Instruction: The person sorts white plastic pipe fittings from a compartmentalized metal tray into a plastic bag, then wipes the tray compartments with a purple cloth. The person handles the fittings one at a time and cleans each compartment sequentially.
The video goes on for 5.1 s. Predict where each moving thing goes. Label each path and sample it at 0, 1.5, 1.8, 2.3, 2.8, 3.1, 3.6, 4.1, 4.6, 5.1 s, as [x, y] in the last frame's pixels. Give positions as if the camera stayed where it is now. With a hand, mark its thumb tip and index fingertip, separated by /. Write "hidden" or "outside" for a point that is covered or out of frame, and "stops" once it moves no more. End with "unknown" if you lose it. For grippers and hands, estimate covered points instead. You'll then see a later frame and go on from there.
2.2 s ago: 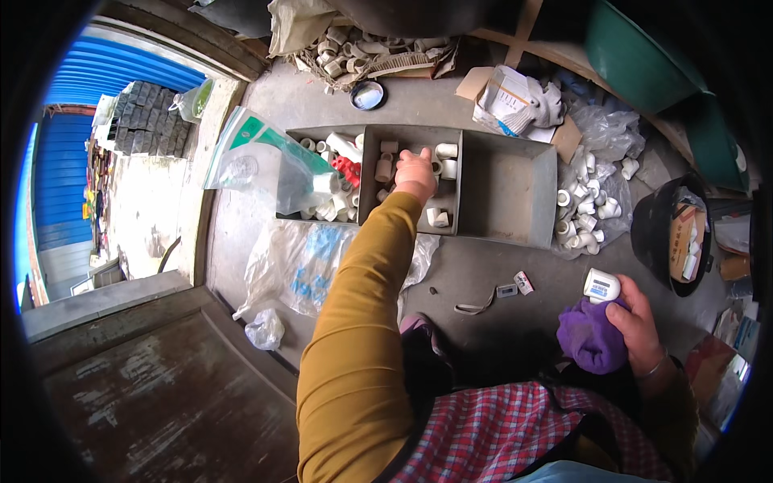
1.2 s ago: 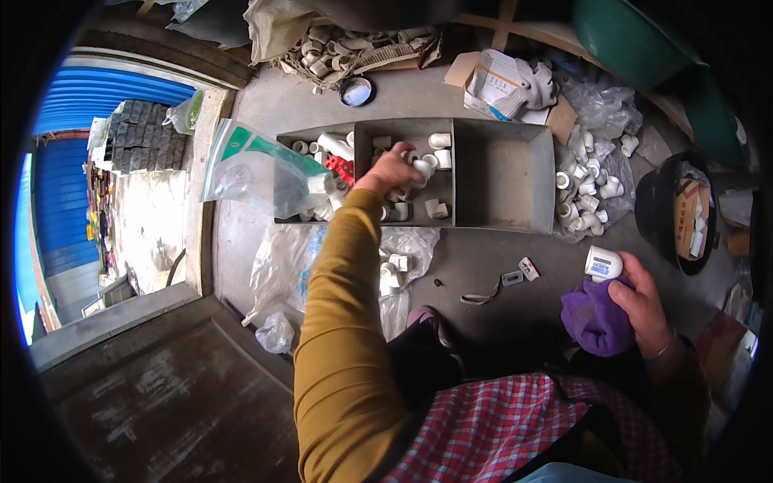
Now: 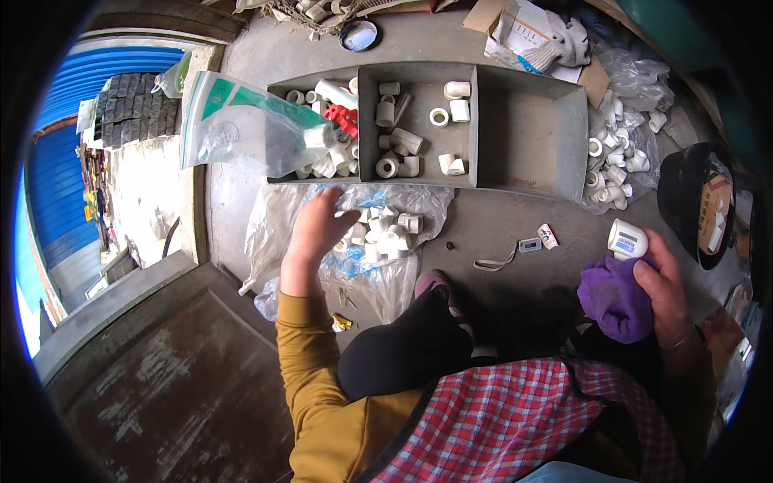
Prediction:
purple cloth: [616, 299] [615, 301] [614, 299] [615, 306] [617, 314] [621, 322] [621, 316] [613, 305] stops
white elbow fitting with blue label: [627, 239] [624, 242] [625, 239] [627, 248] [628, 259] [634, 266] [636, 256] [624, 246] stops
clear and green zip bag: [250, 127] [250, 127] [250, 127] [250, 127] [250, 127] [250, 127] [250, 127] [250, 127] [250, 127] [249, 147]
white pipe coupling: [438, 117] [339, 210] [361, 205] hidden hidden hidden hidden hidden hidden hidden
white elbow fitting: [457, 89] [457, 89] [457, 89] [438, 86] [430, 94] [424, 100] [411, 114] [386, 204] hidden hidden
left hand: [357, 217]/[343, 188] [330, 211]/[330, 205] [358, 213]/[358, 194] [435, 106]/[443, 89] [414, 112]/[400, 99] [417, 118]/[410, 105] [409, 117]/[406, 100] [387, 201]/[383, 194] [336, 146]/[336, 121] [276, 153]/[277, 148]
right hand: [639, 265]/[627, 231] [637, 269]/[624, 236] [637, 267]/[625, 232] [636, 278]/[626, 243] [636, 287]/[627, 251] [644, 294]/[634, 258] [648, 284]/[636, 246] [638, 272]/[626, 234] stops

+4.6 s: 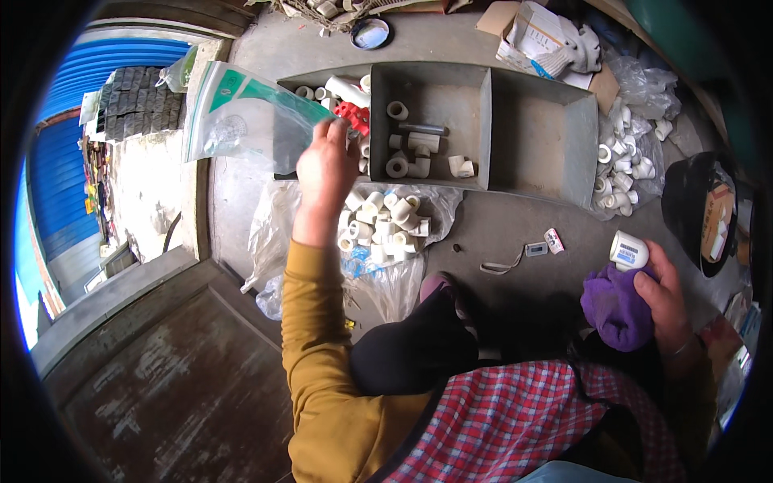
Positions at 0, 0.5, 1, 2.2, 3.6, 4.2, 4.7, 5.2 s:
clear and green zip bag: [256, 118] [258, 142] [226, 48] [308, 40] stops
white threaded elbow fitting: [397, 165] [397, 165] [397, 165] [397, 165] [397, 165] [389, 167] [381, 169] hidden
left hand: [349, 143]/[350, 118] [285, 148]/[286, 144] [272, 51]/[273, 47] [421, 115]/[419, 108] [348, 172]/[346, 152] [431, 178]/[417, 166] [384, 189]/[393, 156] [386, 201]/[379, 188]

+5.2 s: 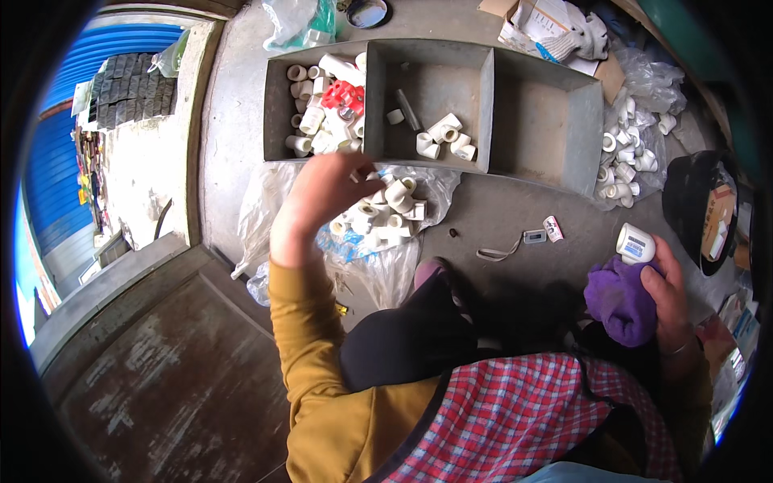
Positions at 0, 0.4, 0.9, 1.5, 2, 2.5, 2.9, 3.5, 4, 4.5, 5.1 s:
short metal pipe: [408, 110] [418, 108] [426, 106] [362, 185] [372, 176] [384, 165] hidden hidden hidden hidden hidden
white tee fitting: [444, 128] [444, 128] [444, 128] [444, 128] [397, 145] [342, 168] hidden hidden hidden hidden hidden
small white elbow fitting: [463, 147] [463, 147] [463, 147] [463, 147] [463, 147] [463, 147] [463, 147] [432, 177] [402, 207] hidden hidden
left hand: [378, 184]/[371, 171] [413, 110]/[409, 109] [417, 120]/[418, 98] [349, 207]/[344, 182] [445, 139]/[449, 120] [356, 199]/[351, 143] [341, 199]/[332, 168] [450, 154]/[454, 150] [402, 215]/[389, 195] [419, 102]/[413, 98] [369, 94]/[358, 93]
right hand: [646, 272]/[635, 236] [647, 278]/[637, 241] [651, 281]/[639, 244] [650, 270]/[637, 234] [649, 288]/[638, 249] [660, 272]/[647, 232] [652, 268]/[641, 231] [637, 281]/[631, 246] [637, 272]/[628, 234] [630, 277]/[623, 240] [649, 263]/[637, 232]

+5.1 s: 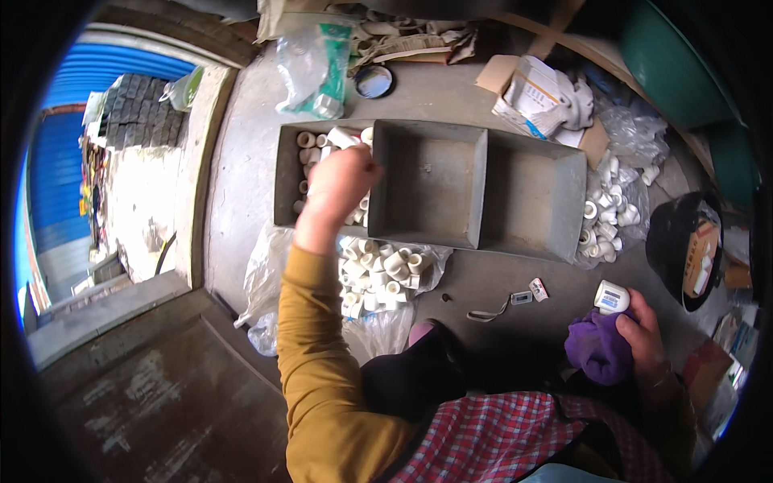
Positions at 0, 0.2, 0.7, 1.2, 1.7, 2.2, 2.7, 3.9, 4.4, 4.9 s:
purple cloth: [598, 347] [591, 343] [591, 343] [589, 335] [587, 332] [592, 341] [600, 353] [549, 304] [555, 303] [597, 321]
white elbow fitting with blue label: [611, 297] [601, 294] [603, 293] [600, 286] [596, 283] [602, 292] [608, 307] [534, 264] [544, 266] [596, 272]
three-compartment metal tray: [429, 185] [429, 185] [429, 185] [437, 174] [438, 176] [427, 181] [427, 181] [430, 182] [456, 169] [459, 163]
left hand: [373, 172]/[363, 170] [341, 192]/[329, 162] [284, 212]/[285, 208] [286, 208]/[281, 203] [277, 197]/[276, 191] [365, 184]/[347, 149] [355, 182]/[341, 162] [274, 219]/[267, 211] [299, 191]/[294, 186] [267, 171]/[257, 160]
right hand: [621, 319]/[611, 292] [611, 315]/[602, 288] [614, 311]/[604, 288] [610, 304]/[600, 283] [606, 300]/[596, 281] [613, 311]/[604, 285] [614, 329]/[610, 301] [541, 284]/[549, 260] [551, 283]/[560, 261] [596, 297]/[598, 266]

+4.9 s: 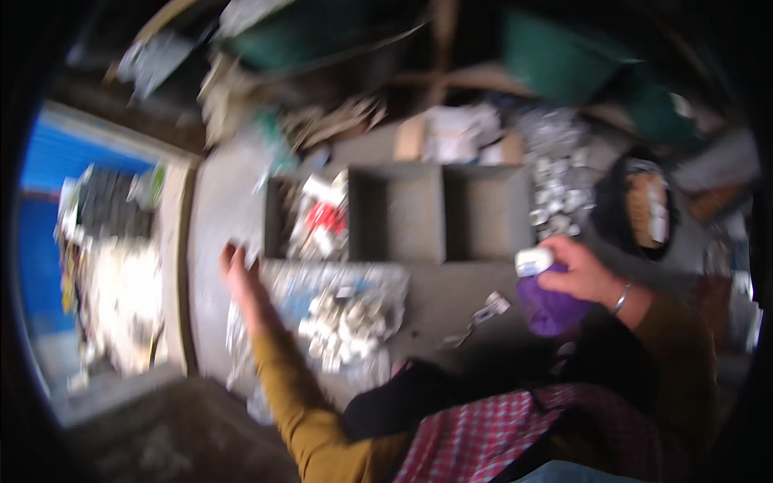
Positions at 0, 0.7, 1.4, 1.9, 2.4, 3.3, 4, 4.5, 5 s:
purple cloth: [551, 302] [572, 333] [582, 317] [567, 319] [570, 325] [545, 276] [527, 276] stops
white elbow fitting with blue label: [534, 261] [562, 277] [576, 263] [561, 267] [561, 270] [536, 234] [519, 240] stops
white valves with red handles: [324, 219] [324, 219] [324, 219] [324, 219] [324, 219] [324, 219] [347, 212] [234, 264] [272, 283]
left hand: [240, 249]/[230, 241] [462, 232]/[454, 221] [465, 269]/[447, 268] [457, 258]/[465, 248] [449, 270]/[457, 265] [377, 209]/[377, 202] [347, 219]/[331, 201] [230, 266]/[224, 251] [278, 282]/[253, 286]
right hand: [540, 281]/[535, 255] [572, 301]/[559, 271] [588, 280]/[567, 262] [571, 287]/[552, 269] [577, 285]/[558, 267] [543, 248]/[538, 228] [523, 254]/[522, 235] [525, 250]/[523, 233] [527, 249]/[524, 231]

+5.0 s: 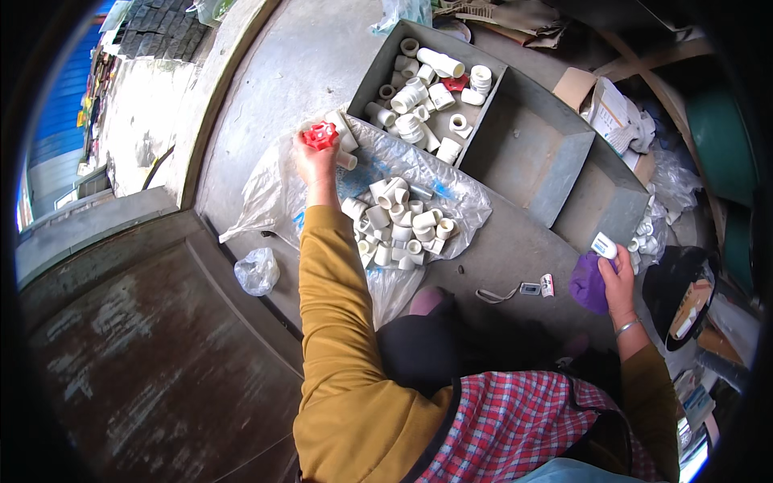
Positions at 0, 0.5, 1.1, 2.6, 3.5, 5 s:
left hand: [332, 140]/[299, 132] [342, 170]/[340, 171] [413, 188]/[421, 178] [365, 161]/[361, 163] [382, 112]/[378, 91] [392, 213]/[384, 202]

